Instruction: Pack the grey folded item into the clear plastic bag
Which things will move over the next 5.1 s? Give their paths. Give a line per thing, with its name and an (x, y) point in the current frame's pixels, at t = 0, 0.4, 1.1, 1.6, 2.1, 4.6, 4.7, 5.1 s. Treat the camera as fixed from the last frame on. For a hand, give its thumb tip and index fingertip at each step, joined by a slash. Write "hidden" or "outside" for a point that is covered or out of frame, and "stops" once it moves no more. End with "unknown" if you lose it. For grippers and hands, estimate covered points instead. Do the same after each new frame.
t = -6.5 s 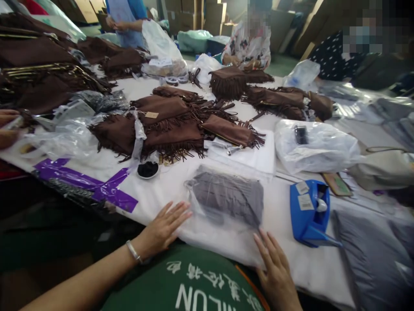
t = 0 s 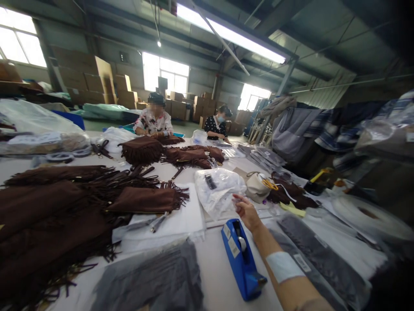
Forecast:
clear plastic bag with grey folded item: (152, 281) outside outside outside outside outside outside outside
right hand: (235, 203)/(233, 196) outside unknown

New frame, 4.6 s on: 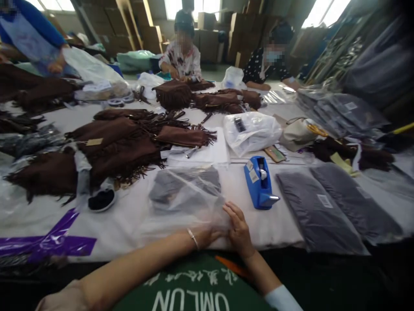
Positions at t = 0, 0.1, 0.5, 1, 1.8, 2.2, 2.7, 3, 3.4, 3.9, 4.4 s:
clear plastic bag with grey folded item: (186, 197) (186, 197) (186, 197) (186, 196) (185, 208) (188, 204) (189, 205) (189, 205) (189, 204) (184, 206) (183, 205)
strip of clear tape: hidden hidden hidden hidden hidden hidden (274, 197) (277, 197) (275, 199) (185, 198) hidden
right hand: (235, 227)/(224, 209) (236, 228)/(221, 210) (232, 226)/(211, 221) (238, 228)/(218, 220) (221, 210)/(223, 213) (249, 204)/(248, 207) (280, 199)/(274, 198) (284, 196)/(280, 194) (276, 208)/(286, 200) (200, 210)/(188, 193) (203, 198)/(199, 177)

